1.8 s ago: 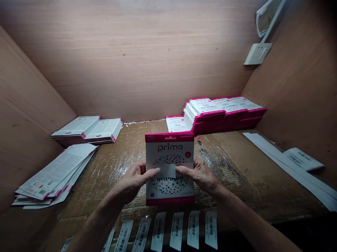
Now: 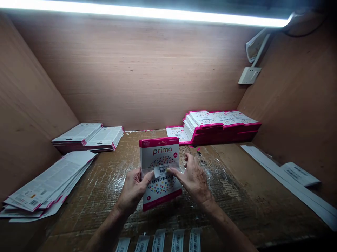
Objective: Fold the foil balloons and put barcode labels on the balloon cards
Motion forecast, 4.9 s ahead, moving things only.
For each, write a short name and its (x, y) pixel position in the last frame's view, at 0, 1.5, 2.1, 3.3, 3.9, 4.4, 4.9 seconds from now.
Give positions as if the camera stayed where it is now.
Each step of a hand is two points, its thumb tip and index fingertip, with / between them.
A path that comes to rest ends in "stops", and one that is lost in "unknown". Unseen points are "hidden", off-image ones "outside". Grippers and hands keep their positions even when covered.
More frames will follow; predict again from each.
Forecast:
bundle of pink and white balloon cards: (161, 173) (178, 136) stops
bundle of pink and white balloon cards: (78, 132) (16, 140) outside (158, 155) (177, 152) (204, 148) (153, 168)
white paper strip: hidden hidden hidden (269, 161) (297, 178) (297, 174) (155, 167)
left hand: (159, 171)/(158, 171) (86, 192)/(89, 202) (84, 192)/(87, 202) (148, 180)/(152, 181) unknown
right hand: (168, 168)/(177, 161) (74, 149)/(84, 140) (81, 128)/(82, 129) (167, 178)/(165, 170) (256, 163)/(259, 159) (242, 151)/(239, 152) (167, 167)/(171, 174)

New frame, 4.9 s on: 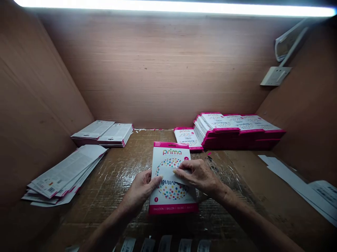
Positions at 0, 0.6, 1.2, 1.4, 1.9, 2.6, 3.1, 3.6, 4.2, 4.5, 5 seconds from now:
bundle of pink and white balloon cards: (173, 178) (171, 173) (176, 174) (174, 174) (174, 176) (179, 180) (181, 181) (176, 184) (176, 176) (177, 179) (180, 185)
white paper strip: (171, 174) (181, 171) (198, 170) (197, 171) (191, 177) (197, 174) (191, 178) (174, 180) (179, 178) (184, 183) (194, 190)
left hand: (167, 178)/(170, 175) (160, 175)/(162, 170) (164, 176)/(163, 173) (162, 177)/(161, 172) (162, 180)/(161, 176) (165, 181)/(165, 178) (168, 182)/(169, 179) (157, 170)/(163, 171) (156, 167)/(160, 164) (156, 173)/(161, 180) (166, 179)/(169, 180)
right hand: (177, 170)/(181, 178) (187, 172)/(195, 164) (191, 169)/(188, 166) (190, 170)/(192, 158) (186, 177)/(182, 175) (189, 177)/(185, 182) (188, 179)/(185, 181) (187, 181)/(180, 182) (183, 178)/(179, 182) (185, 182)/(180, 184) (186, 186)/(181, 187)

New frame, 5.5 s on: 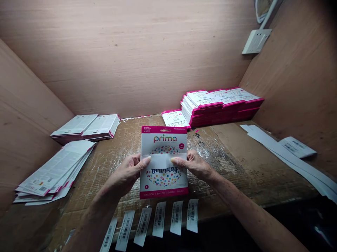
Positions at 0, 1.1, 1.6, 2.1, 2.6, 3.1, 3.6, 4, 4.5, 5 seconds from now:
bundle of pink and white balloon cards: (175, 119) (175, 119) (161, 159) (161, 157) (171, 128) (175, 122) stops
bundle of pink and white balloon cards: (164, 162) (161, 160) (160, 159) (160, 157) (170, 128) (175, 122) stops
bundle of pink and white balloon cards: hidden (73, 126) (73, 126) (73, 126) (73, 126) (73, 126) (73, 126) (68, 129) (70, 129) (66, 126)
barcode label: (192, 215) (177, 188) (158, 157) (156, 152) hidden hidden hidden hidden hidden hidden
white paper strip: (162, 162) (163, 158) (159, 156) (157, 152) hidden hidden hidden hidden hidden hidden
left hand: (153, 159)/(159, 157) (155, 158)/(154, 159) (153, 157)/(153, 157) (150, 152)/(153, 152) (135, 149)/(132, 145) (88, 173)/(92, 183) (89, 176)/(93, 185) stops
right hand: (173, 161)/(171, 164) (185, 180)/(189, 184) (165, 154)/(170, 159) (160, 147)/(166, 143) (167, 122)/(172, 117) (102, 137)/(104, 130) (91, 142)/(98, 133) (73, 136)/(79, 133) (74, 140)/(80, 134) (72, 133)/(73, 130)

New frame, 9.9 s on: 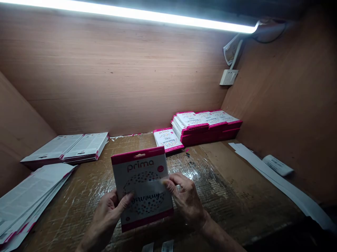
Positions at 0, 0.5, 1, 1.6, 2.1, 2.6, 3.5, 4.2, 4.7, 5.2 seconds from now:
bundle of pink and white balloon cards: (143, 189) (158, 192) (157, 192) (153, 194) (154, 198) (154, 201) (155, 197) (139, 190) (144, 187) (143, 187)
barcode label: (167, 246) (167, 246) (167, 246) (167, 246) (167, 246) (167, 246) (167, 246) (150, 244) (143, 187) (143, 185)
white paper strip: (146, 188) (153, 195) (150, 191) (146, 198) (147, 205) (150, 206) (155, 201) (137, 195) (141, 187) (141, 185)
left hand: (136, 192)/(138, 187) (121, 205)/(144, 200) (112, 192)/(139, 193) (138, 187)/(146, 187) (137, 195)/(148, 189) (141, 200)/(150, 192) (148, 193)/(147, 194) (126, 190)/(126, 193) (131, 184)/(134, 183) (134, 183)/(133, 186)
right hand: (163, 182)/(163, 185) (167, 193)/(162, 189) (164, 188)/(160, 187) (162, 193)/(160, 195) (163, 195)/(161, 197) (164, 201)/(159, 200) (164, 200)/(160, 196) (161, 223)/(166, 226) (150, 185)/(156, 188) (147, 180)/(159, 169)

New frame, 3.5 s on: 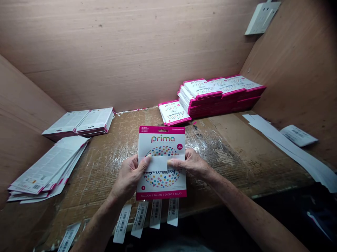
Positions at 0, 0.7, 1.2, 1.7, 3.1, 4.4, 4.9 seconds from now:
bundle of pink and white balloon cards: (162, 163) (146, 157) (151, 155) (149, 155) (172, 114) stops
bundle of pink and white balloon cards: (96, 119) (96, 119) (96, 119) (96, 119) (89, 124) (134, 155) (120, 151)
barcode label: (173, 211) (153, 197) (145, 153) (145, 152) hidden hidden hidden
white paper strip: (160, 164) (146, 157) (148, 152) (148, 151) hidden hidden hidden
left hand: (153, 158)/(153, 159) (132, 155)/(133, 158) (137, 150)/(140, 150) (139, 149)/(140, 153) (66, 182)/(70, 192) (134, 162)/(135, 159) unknown
right hand: (169, 163)/(166, 161) (167, 181)/(172, 183) (155, 151)/(161, 154) (152, 147)/(164, 139) (94, 131)/(97, 127) (145, 164)/(144, 135) (95, 137)/(95, 131)

